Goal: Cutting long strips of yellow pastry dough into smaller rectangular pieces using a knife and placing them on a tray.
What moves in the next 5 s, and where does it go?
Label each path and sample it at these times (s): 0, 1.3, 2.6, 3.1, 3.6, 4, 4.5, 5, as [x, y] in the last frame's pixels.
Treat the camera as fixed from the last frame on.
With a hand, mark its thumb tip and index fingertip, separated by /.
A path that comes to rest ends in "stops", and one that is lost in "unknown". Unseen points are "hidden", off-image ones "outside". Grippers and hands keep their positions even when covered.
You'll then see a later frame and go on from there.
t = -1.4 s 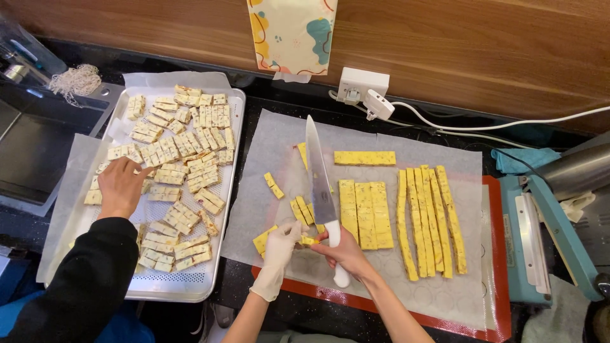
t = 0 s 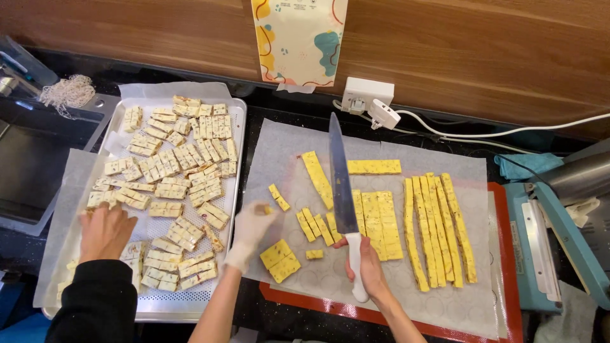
white-handled chef's knife: [346, 208] [383, 257] [325, 266] [325, 267] [327, 272] [327, 271] [326, 271] [324, 264]
square block of yellow dough: [280, 261] [280, 261] [306, 263] stops
small yellow dough piece: [314, 254] [304, 182] stops
left hand: [279, 212]/[270, 204] [306, 182]/[301, 156] [321, 270]/[298, 245] [321, 270]/[298, 245] [317, 199]/[314, 179] [316, 202]/[310, 180] [319, 204]/[314, 181] [317, 197]/[314, 177]
right hand: [368, 239]/[335, 249] [391, 289]/[378, 302] [350, 295]/[362, 305] [351, 298]/[363, 303] [349, 301]/[364, 304] [348, 304]/[364, 306] [347, 306]/[362, 308] [350, 296]/[360, 297]

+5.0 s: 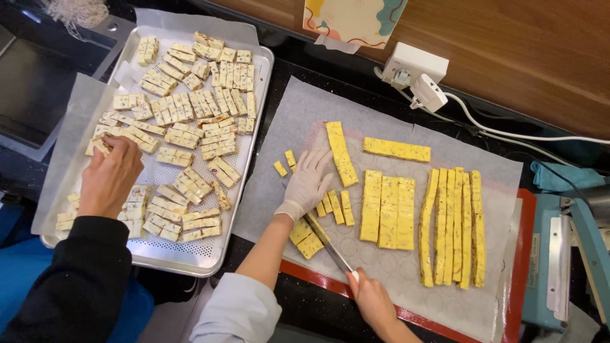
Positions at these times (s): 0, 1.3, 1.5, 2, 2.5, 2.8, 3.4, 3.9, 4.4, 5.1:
white-handled chef's knife: [326, 242] [323, 242] [322, 242] [326, 251] [319, 237] [313, 239] [313, 241] [312, 243] [311, 242] [310, 235]
square block of yellow dough: [307, 237] [299, 230] [297, 227] [294, 225] [299, 230] stops
left hand: [332, 174]/[332, 151] [347, 255]/[314, 247] [347, 252]/[320, 233] [356, 242]/[322, 238] [314, 240]/[285, 211] [311, 247]/[292, 219] [312, 246]/[285, 217] [318, 173]/[306, 146] [322, 177]/[308, 147] [314, 251]/[283, 215]
right hand: [346, 277]/[355, 279] [339, 281]/[356, 280] [337, 284]/[355, 286] [342, 285]/[354, 292] [339, 271]/[349, 285] [334, 273]/[346, 282] [332, 274]/[347, 282] [328, 276]/[345, 284] [330, 279]/[346, 282] [326, 270]/[343, 274]

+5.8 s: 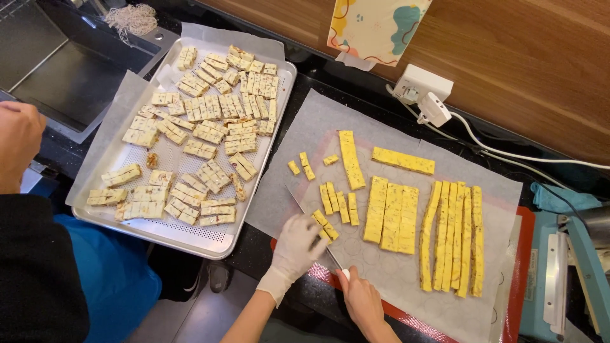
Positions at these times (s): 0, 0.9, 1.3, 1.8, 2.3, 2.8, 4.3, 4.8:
square block of yellow dough: [305, 229] [302, 231] [303, 230] [302, 230] [302, 230] [302, 230] [301, 229] [287, 199]
left hand: [330, 236]/[321, 237] [312, 247]/[293, 216] [311, 248]/[291, 215] [296, 234]/[291, 218] [284, 219]/[289, 214] [325, 179]/[316, 155] [308, 244]/[296, 207] [298, 231]/[301, 183]
right hand: [336, 276]/[350, 280] [333, 279]/[340, 293] [332, 281]/[341, 288] [335, 280]/[342, 291] [330, 280]/[343, 290] [328, 287]/[343, 292] unknown

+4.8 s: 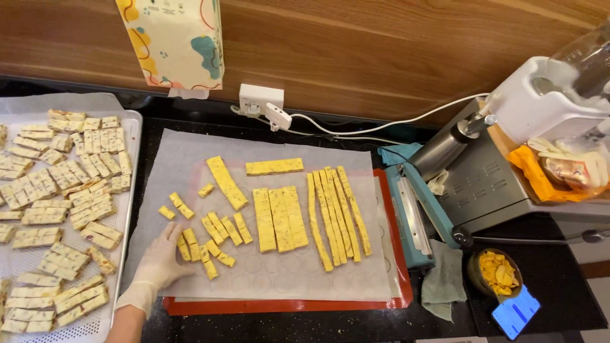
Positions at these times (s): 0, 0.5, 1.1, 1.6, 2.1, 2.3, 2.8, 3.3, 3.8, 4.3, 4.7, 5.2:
white-handled chef's knife: hidden [502, 221] [358, 239] [347, 242] [344, 239] [343, 236] [339, 236] [328, 251] [312, 253] [334, 264] [330, 254] [329, 254]
square block of yellow dough: [188, 245] [167, 245] [167, 245] [167, 245] [167, 245] [167, 245] hidden hidden hidden hidden hidden hidden
wide curved yellow dough strip: [227, 183] [227, 183] [227, 183] [227, 183] [227, 183] [227, 183] [231, 191] [232, 189] [236, 279] [251, 233] [248, 238] [247, 228]
bunch of cut yellow dough sticks: [227, 229] [227, 229] [227, 229] [217, 220] [213, 220] [202, 206] [213, 205] stops
left hand: [199, 271]/[185, 222] [241, 264]/[236, 259] [212, 243]/[205, 228] [253, 239]/[249, 239] [249, 238]/[241, 236] [233, 213]/[230, 215] [215, 182]/[232, 187] [216, 179]/[220, 180] [228, 279]/[230, 267] [250, 206]/[251, 190] [246, 220]/[238, 205] [263, 201]/[260, 191]

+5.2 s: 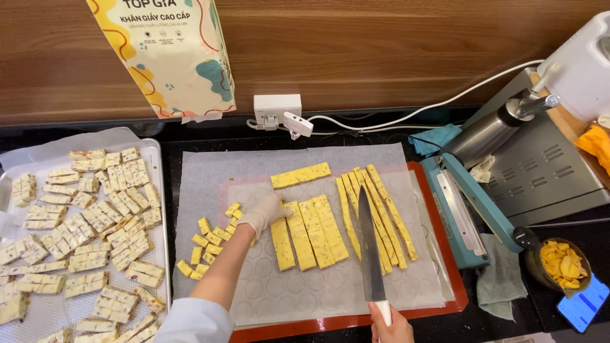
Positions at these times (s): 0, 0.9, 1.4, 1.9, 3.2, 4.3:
white-handled chef's knife: [372, 264] [397, 253] [370, 250] [359, 271] [335, 287] [381, 233]
wide curved yellow dough strip: [281, 241] [286, 255] [291, 286] [295, 283] [288, 285] hidden
wide straight yellow dough strip: [299, 235] [300, 238] [275, 264] [268, 272] [277, 270] hidden
left hand: [293, 212]/[288, 200] [303, 214]/[287, 200] [244, 281]/[240, 285] [311, 288]/[277, 244] [279, 293]/[247, 272] unknown
right hand: [371, 301]/[374, 329] [397, 289]/[401, 305] [385, 291]/[392, 304] [379, 309]/[389, 326] [359, 326]/[368, 335] [395, 297]/[392, 300]

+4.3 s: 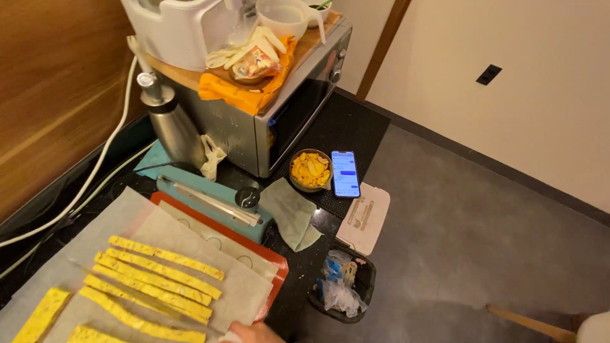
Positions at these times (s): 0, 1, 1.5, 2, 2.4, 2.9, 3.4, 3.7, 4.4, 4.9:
white-handled chef's knife: [157, 305] [211, 206] [195, 243] [220, 342] outside outside outside outside outside outside
right hand: [218, 342]/[229, 338] [266, 232]/[277, 232] [253, 260]/[264, 262] outside/[247, 339] outside outside outside outside outside outside

